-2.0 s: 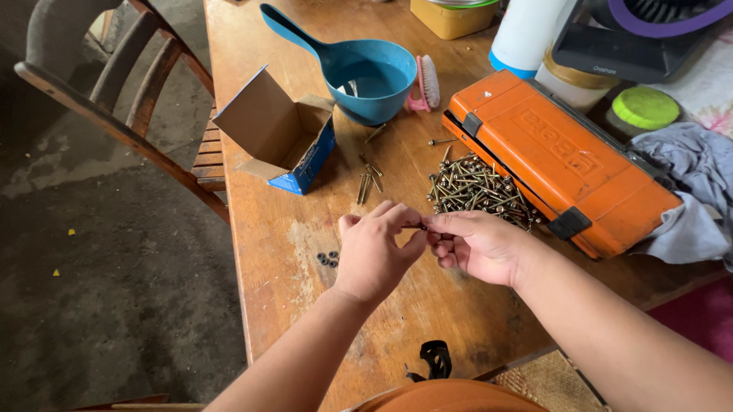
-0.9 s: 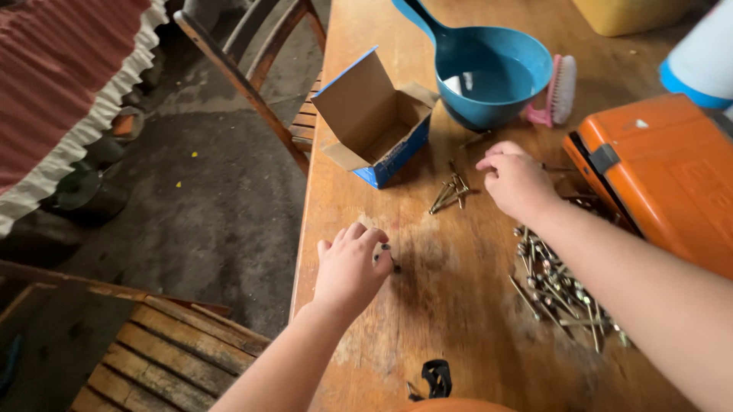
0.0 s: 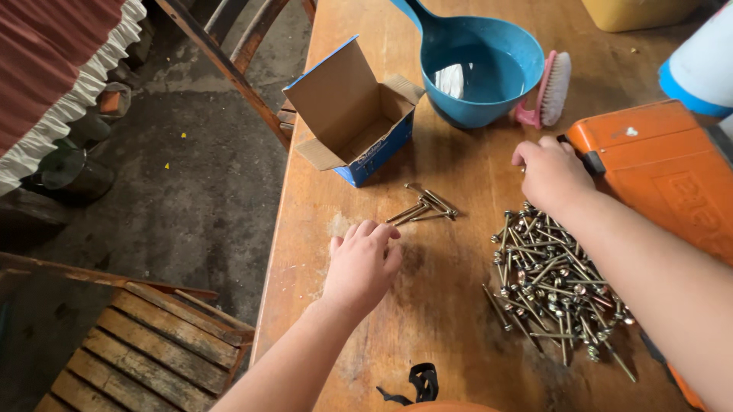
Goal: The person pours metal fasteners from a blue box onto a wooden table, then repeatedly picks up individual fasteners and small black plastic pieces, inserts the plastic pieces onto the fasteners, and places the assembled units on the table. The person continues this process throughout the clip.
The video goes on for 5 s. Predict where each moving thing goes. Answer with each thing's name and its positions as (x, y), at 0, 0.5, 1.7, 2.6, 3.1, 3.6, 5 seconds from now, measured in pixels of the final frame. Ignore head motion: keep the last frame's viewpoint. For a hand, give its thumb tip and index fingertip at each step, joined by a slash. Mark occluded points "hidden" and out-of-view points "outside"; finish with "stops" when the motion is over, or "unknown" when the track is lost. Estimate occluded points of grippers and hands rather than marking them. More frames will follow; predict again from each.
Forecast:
brass hex-head screw: (526, 169) (451, 236) (409, 255) hidden hidden hidden hidden
brass hex-head screw: hidden hidden hidden (426, 298) (422, 280) hidden hidden
left hand: (396, 250)/(394, 239) (456, 253)/(451, 230) (334, 311)/(338, 296) (421, 319)/(422, 304) (419, 289)/(407, 280) (364, 261)/(359, 263) (401, 237)/(410, 239)
right hand: (531, 169)/(517, 161) (467, 233)/(466, 232) (475, 316)/(499, 314) (450, 299)/(447, 299) (432, 272)/(434, 278) (452, 247)/(458, 249) (427, 289)/(419, 287)

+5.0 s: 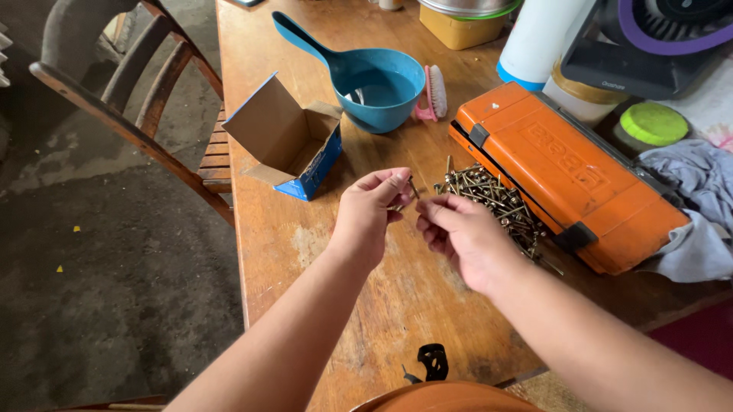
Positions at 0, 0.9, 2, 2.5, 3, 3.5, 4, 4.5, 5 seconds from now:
brass hex-head screw: (413, 190) (406, 218) hidden hidden hidden hidden hidden hidden hidden
brass hex-head screw: hidden hidden (421, 228) (413, 228) (407, 229) (417, 191) hidden hidden hidden
brass hex-head screw: hidden hidden hidden hidden hidden hidden (442, 206) (441, 220) (430, 218)
left hand: (401, 172)/(406, 176) (406, 229)/(400, 228) (416, 233)/(411, 216) (412, 235)/(407, 226) (379, 243)/(372, 244) (354, 255)/(349, 251) (432, 218)/(418, 202) (448, 229)/(443, 216) (437, 224)/(429, 215)
right hand: (429, 206)/(423, 208) (410, 215)/(409, 225) (438, 228)/(432, 225) (423, 220)/(422, 234) (429, 220)/(424, 223) (433, 185)/(444, 181) (456, 194)/(453, 190) (457, 209)/(447, 218) (441, 202)/(436, 226)

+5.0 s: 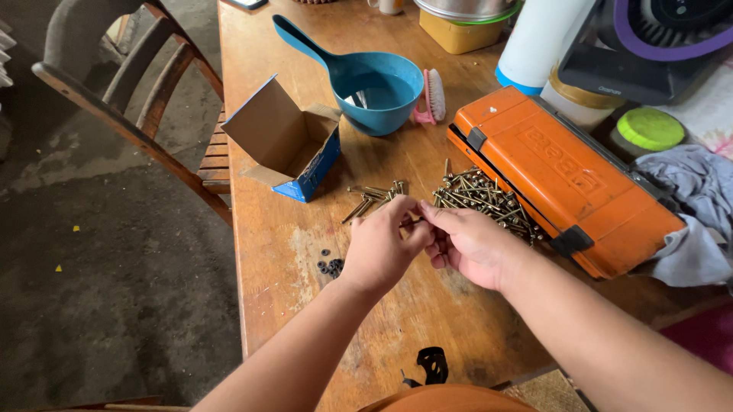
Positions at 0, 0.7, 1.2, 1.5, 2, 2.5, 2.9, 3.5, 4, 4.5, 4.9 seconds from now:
brass hex-head screw: (417, 220) (412, 218) (409, 196) (409, 196) hidden hidden hidden hidden hidden hidden hidden
brass hex-head screw: hidden hidden hidden hidden (419, 235) (389, 237) (379, 219) (398, 218) (410, 225) (396, 197) hidden
left hand: (424, 226)/(416, 217) (379, 236)/(373, 236) (333, 274)/(332, 269) (350, 255)/(347, 242) (416, 244)/(407, 244) (387, 241)/(381, 246) (378, 220)/(372, 222) (398, 224)/(391, 217) (407, 229)/(395, 228) (338, 275)/(333, 269) (336, 271)/(332, 261)
right hand: (429, 205)/(425, 228) (431, 208)/(429, 211) (457, 224)/(460, 209) (477, 206)/(481, 204) (426, 232)/(421, 238) (410, 212)/(409, 193) (394, 197)/(396, 187) (411, 210)/(409, 225) (423, 217)/(417, 226) (433, 192)/(438, 187) (472, 224)/(477, 215)

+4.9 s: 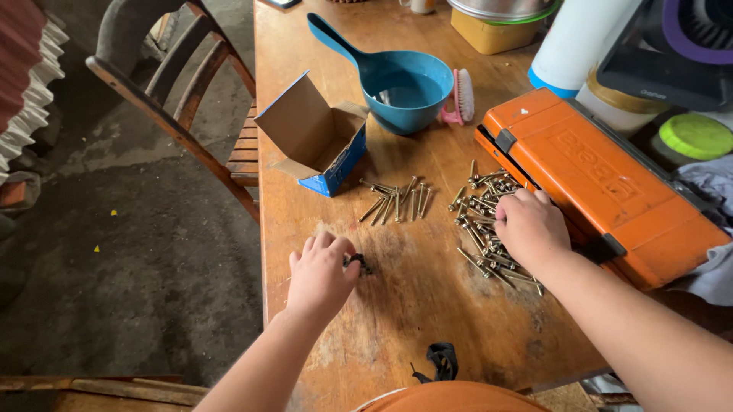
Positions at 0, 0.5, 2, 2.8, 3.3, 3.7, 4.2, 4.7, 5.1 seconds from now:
brass hex-head screw: hidden (527, 191) (435, 235) (422, 196) (422, 196) (422, 196) hidden hidden hidden
brass hex-head screw: hidden hidden hidden (465, 199) (443, 236) (440, 249) (412, 238) (413, 234) (410, 227)
left hand: (353, 265)/(349, 255) (405, 243)/(401, 230) (440, 243)/(420, 238) (373, 252)/(363, 240) (448, 242)/(441, 230) (447, 263)/(444, 254) (412, 249)/(407, 241) (412, 242)/(406, 234) (396, 235)/(392, 233)
right hand: (495, 227)/(502, 217) (521, 215)/(527, 215) (452, 225)/(451, 227) (470, 198)/(466, 195) (452, 226)/(451, 230) (454, 240)/(454, 255) (425, 227)/(418, 240) (425, 225)/(424, 228) (428, 218)/(432, 219)

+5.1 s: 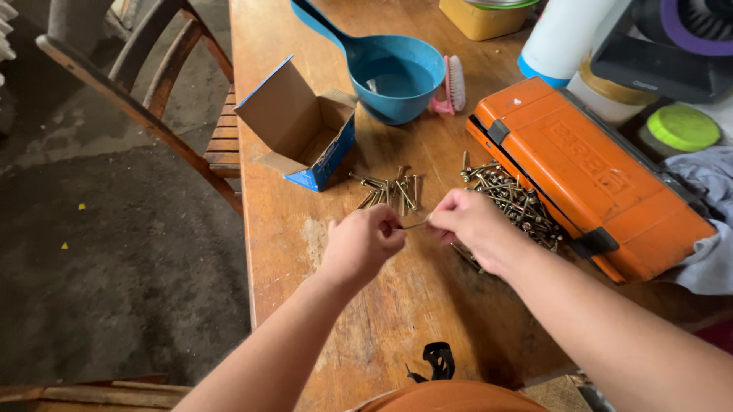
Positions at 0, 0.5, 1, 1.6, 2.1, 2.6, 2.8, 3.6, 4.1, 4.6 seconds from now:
brass hex-head screw: (413, 224) (420, 194) (420, 194) hidden hidden hidden hidden hidden hidden hidden
brass hex-head screw: hidden hidden hidden (435, 215) (408, 234) (404, 238) (408, 236) (429, 227) (443, 208) (456, 189)
left hand: (402, 234)/(396, 232) (346, 259)/(344, 245) (403, 234)/(398, 218) (450, 235)/(437, 218) (414, 245)/(409, 235) (415, 248)/(406, 236) (418, 243)/(411, 231) (429, 237)/(425, 230) (373, 235)/(364, 236) (351, 268)/(350, 257)
right hand: (432, 215)/(436, 216) (477, 188)/(480, 187) (479, 209)/(476, 198) (443, 209)/(444, 206) (422, 226)/(414, 232) (417, 222)/(411, 236) (418, 213)/(416, 231) (440, 218)/(433, 230) (459, 202)/(459, 208) (476, 203)/(480, 204)

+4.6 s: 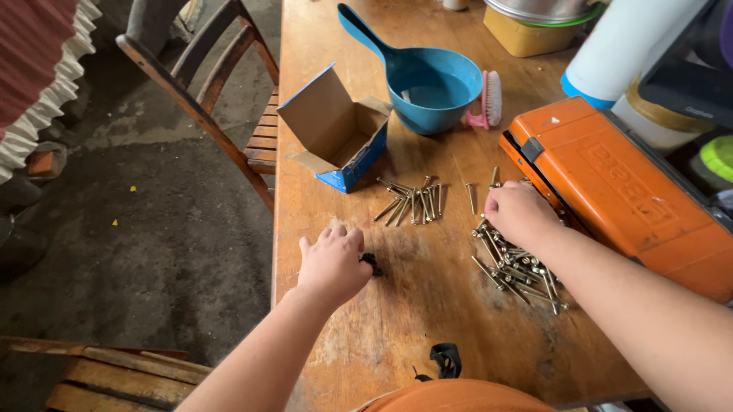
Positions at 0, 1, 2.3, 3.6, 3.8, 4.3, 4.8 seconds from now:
brass hex-head screw: (484, 217) (480, 213) (443, 194) hidden hidden hidden hidden
brass hex-head screw: (495, 176) (495, 176) (495, 176) (495, 176) (495, 176) (495, 176) (456, 191)
left hand: (358, 266)/(357, 255) (487, 222)/(479, 210) (361, 270)/(363, 266) (426, 202)/(440, 183) (383, 206)/(368, 183) (313, 249)/(298, 238) (389, 239)/(388, 222)
right hand: (490, 214)/(494, 215) (494, 208)/(492, 214) (468, 197)/(464, 190) (508, 191)/(500, 188) (502, 187)/(492, 185) (498, 198)/(486, 194) (471, 188)/(461, 183)

